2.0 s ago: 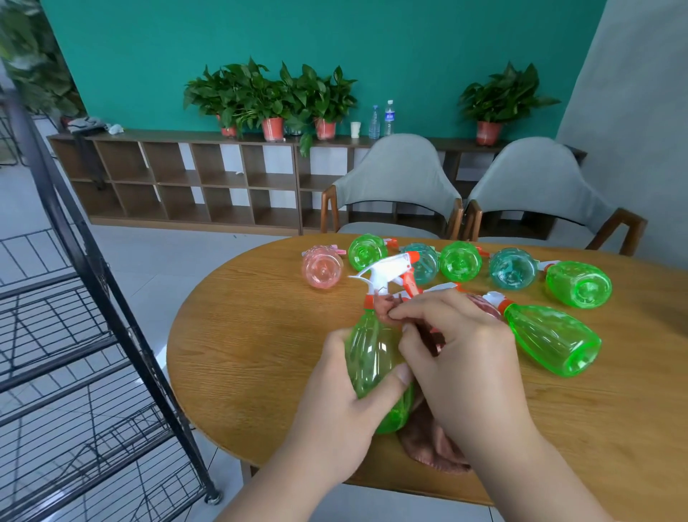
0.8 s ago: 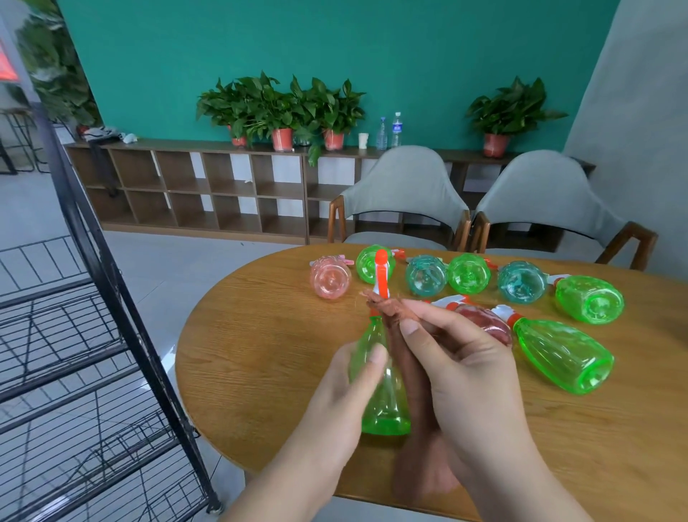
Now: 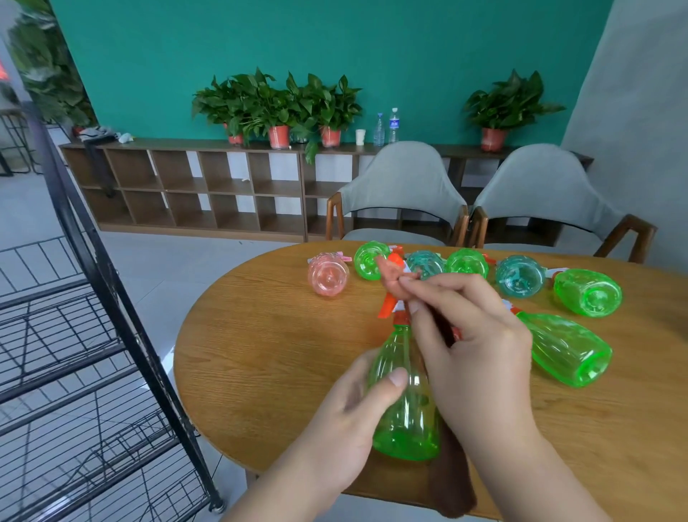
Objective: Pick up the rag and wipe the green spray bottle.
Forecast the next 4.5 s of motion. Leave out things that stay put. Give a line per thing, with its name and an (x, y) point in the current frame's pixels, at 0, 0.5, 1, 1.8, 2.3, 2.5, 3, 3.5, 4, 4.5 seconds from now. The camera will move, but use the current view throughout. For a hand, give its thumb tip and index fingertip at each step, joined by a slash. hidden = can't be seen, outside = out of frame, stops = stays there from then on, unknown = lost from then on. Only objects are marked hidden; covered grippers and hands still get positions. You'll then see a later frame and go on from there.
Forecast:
green spray bottle: (405, 377) (404, 388) (406, 405) (393, 395) (386, 374) (374, 371) (390, 371) (365, 367) (405, 380) (357, 357)
brown rag: (450, 457) (380, 283) (379, 275) (431, 368) (444, 455) (355, 314) (444, 417) (414, 438) (434, 374) (393, 425)
left hand: (406, 370)/(409, 348) (409, 388)/(414, 358) (411, 406)/(421, 372) (390, 391)/(407, 361) (389, 359)/(390, 347) (375, 349)/(385, 321) (370, 338)/(387, 336) (347, 334)/(362, 312) (400, 369)/(398, 325) (344, 345)/(351, 325)
right hand: (422, 303)/(415, 281) (401, 311)/(395, 286) (404, 303)/(398, 281) (427, 299)/(415, 280) (399, 312)/(390, 303) (377, 340)/(365, 317) (412, 315)/(401, 306) (380, 345)/(372, 329) (436, 295)/(437, 277) (386, 339)/(379, 324)

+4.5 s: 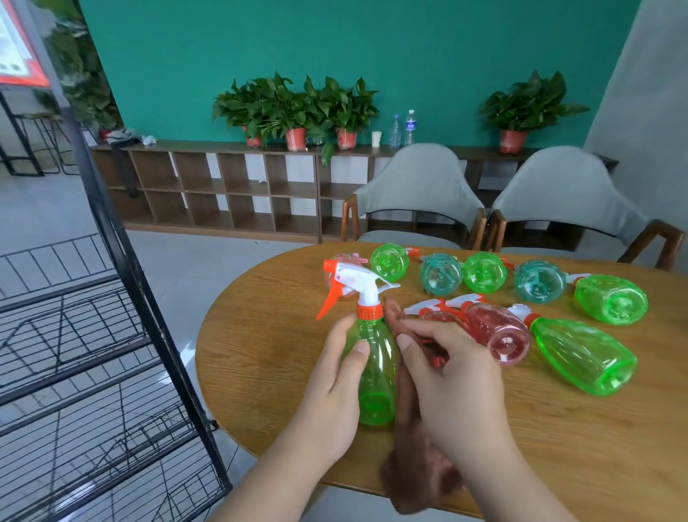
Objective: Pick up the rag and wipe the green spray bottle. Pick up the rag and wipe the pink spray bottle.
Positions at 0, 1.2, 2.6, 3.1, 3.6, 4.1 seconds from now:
green spray bottle: (374, 357) (285, 263) (286, 246) stops
pink spray bottle with grey and pink trigger: (343, 269) (343, 269) (348, 263) (337, 262) (360, 255) (391, 278)
brown rag: (410, 425) (386, 341) (417, 316) (423, 318) (420, 332) (427, 356)
left hand: (362, 344)/(369, 326) (285, 262)/(274, 244) (349, 256)/(331, 282) (334, 265)/(317, 288) (356, 291)/(342, 288) (380, 317)/(386, 307)
right hand: (403, 340)/(397, 325) (387, 292)/(385, 282) (427, 259)/(427, 250) (437, 263)/(437, 254) (431, 266)/(430, 254) (418, 267)/(412, 245)

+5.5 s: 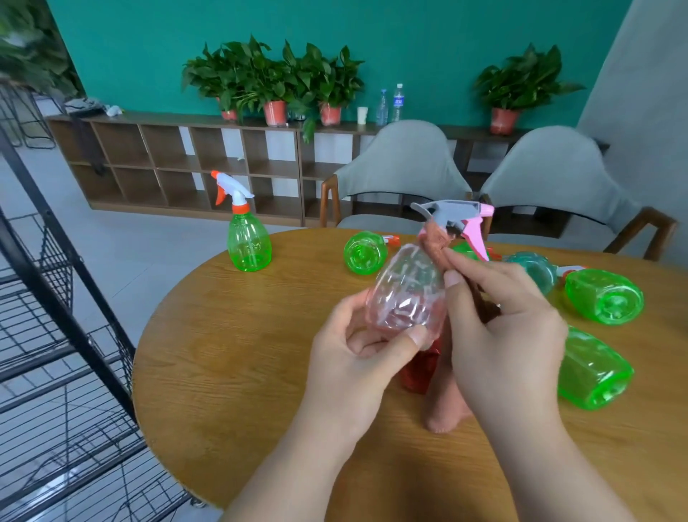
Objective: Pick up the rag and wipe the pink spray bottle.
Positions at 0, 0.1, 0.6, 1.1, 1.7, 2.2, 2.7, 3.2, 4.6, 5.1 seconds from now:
pink spray bottle with grey and pink trigger: (414, 280) (393, 281) (420, 283) (376, 276) (410, 289) (412, 293) (395, 297) (390, 282) (365, 274) (373, 283)
brown rag: (445, 377) (414, 262) (443, 378) (415, 375) (439, 371) (440, 382) (423, 396) (413, 427) (375, 278) (361, 302)
left hand: (424, 336)/(387, 295) (406, 328)/(384, 292) (430, 352)/(394, 291) (397, 329)/(364, 280) (415, 354)/(369, 272) (415, 359)/(374, 275) (411, 354)/(366, 272) (401, 345)/(359, 275) (379, 333)/(338, 279) (389, 332)/(342, 271)
right hand: (453, 281)/(447, 257) (430, 297)/(424, 271) (463, 273)/(458, 249) (417, 297)/(414, 271) (459, 264)/(449, 240) (461, 268)/(448, 241) (425, 292)/(409, 268) (389, 323)/(367, 303) (380, 343)/(355, 302) (384, 330)/(364, 280)

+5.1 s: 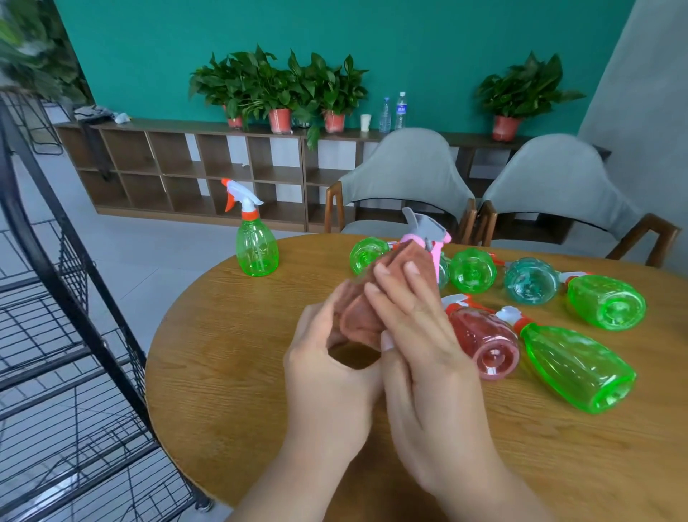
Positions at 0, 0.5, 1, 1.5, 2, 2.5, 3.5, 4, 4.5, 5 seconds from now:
pink spray bottle with grey and pink trigger: (382, 288) (407, 283) (413, 288) (394, 269) (406, 281) (413, 285) (375, 280) (388, 282) (399, 284) (401, 286)
brown rag: (371, 307) (409, 339) (416, 356) (401, 299) (420, 286) (430, 362) (396, 357) (409, 289) (388, 281) (393, 280)
left hand: (397, 336)/(352, 277) (386, 344)/(373, 275) (389, 314)/(348, 266) (392, 328)/(366, 277) (422, 352)/(368, 278) (411, 329)/(381, 290) (385, 323)/(370, 284) (393, 337)/(361, 283) (389, 342)/(351, 279) (386, 344)/(347, 277)
right hand: (393, 334)/(374, 285) (421, 304)/(441, 247) (445, 297)/(456, 250) (410, 319)/(425, 263) (433, 300)/(437, 247) (447, 294)/(458, 258) (406, 319)/(406, 300) (411, 317)/(403, 295) (393, 326)/(379, 303) (392, 336)/(386, 300)

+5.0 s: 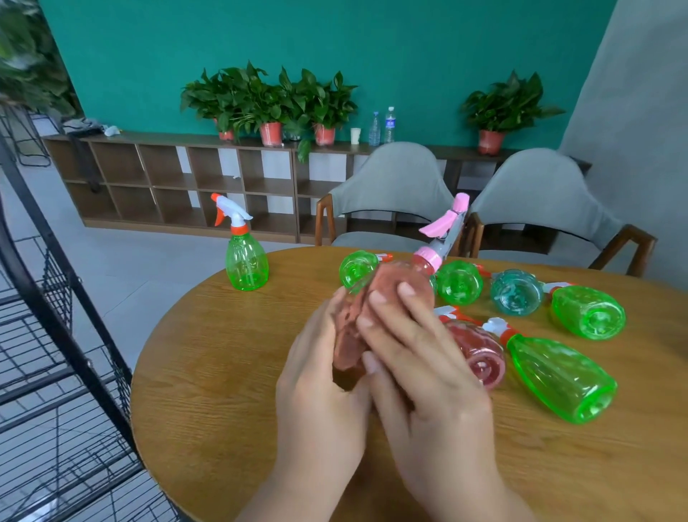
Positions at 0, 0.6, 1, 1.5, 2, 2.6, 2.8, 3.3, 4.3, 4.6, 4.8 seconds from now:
pink spray bottle with grey and pink trigger: (387, 301) (382, 311) (376, 325) (369, 312) (397, 316) (372, 287) (388, 298) (377, 295) (380, 308) (379, 314) (368, 312)
brown rag: (378, 296) (386, 347) (388, 379) (373, 328) (414, 366) (396, 355) (406, 356) (389, 348) (388, 399) (376, 344) (388, 385)
left hand: (374, 359)/(334, 293) (396, 352)/(367, 307) (380, 345)/(376, 339) (393, 358)/(333, 287) (411, 365)/(378, 298) (376, 335)/(353, 284) (399, 363)/(353, 290) (383, 363)/(337, 289) (383, 362)/(344, 290) (385, 366)/(346, 293) (379, 352)/(341, 284)
right hand: (379, 352)/(372, 317) (390, 331)/(380, 300) (393, 326)/(374, 304) (392, 328)/(373, 294) (432, 324)/(426, 285) (409, 337)/(405, 297) (419, 324)/(411, 286) (405, 334)/(393, 300) (409, 333)/(395, 305) (401, 345)/(385, 311) (403, 327)/(392, 294)

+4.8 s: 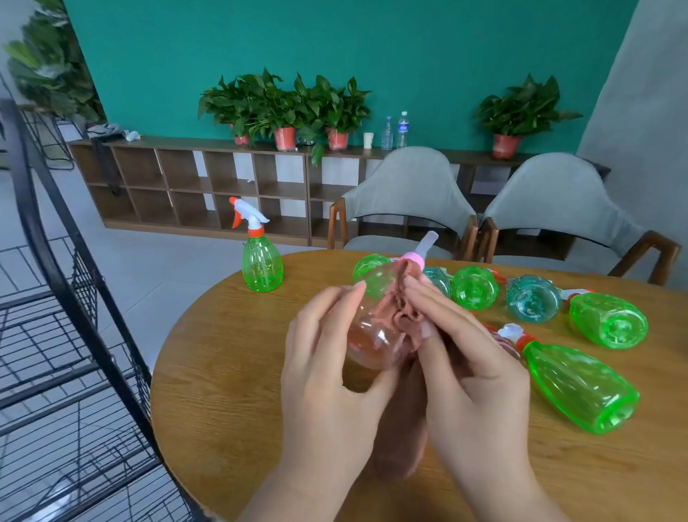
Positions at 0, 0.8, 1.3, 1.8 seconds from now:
pink spray bottle with grey and pink trigger: (385, 314) (344, 331) (317, 344) (317, 334)
brown rag: (405, 387) (383, 399) (336, 375) (361, 412)
left hand: (396, 354)/(359, 286) (387, 366)/(334, 281) (356, 365)/(317, 298) (357, 365)/(309, 290)
right hand: (420, 330)/(410, 297) (397, 319)/(388, 288) (351, 350)/(325, 315) (364, 355)/(343, 322)

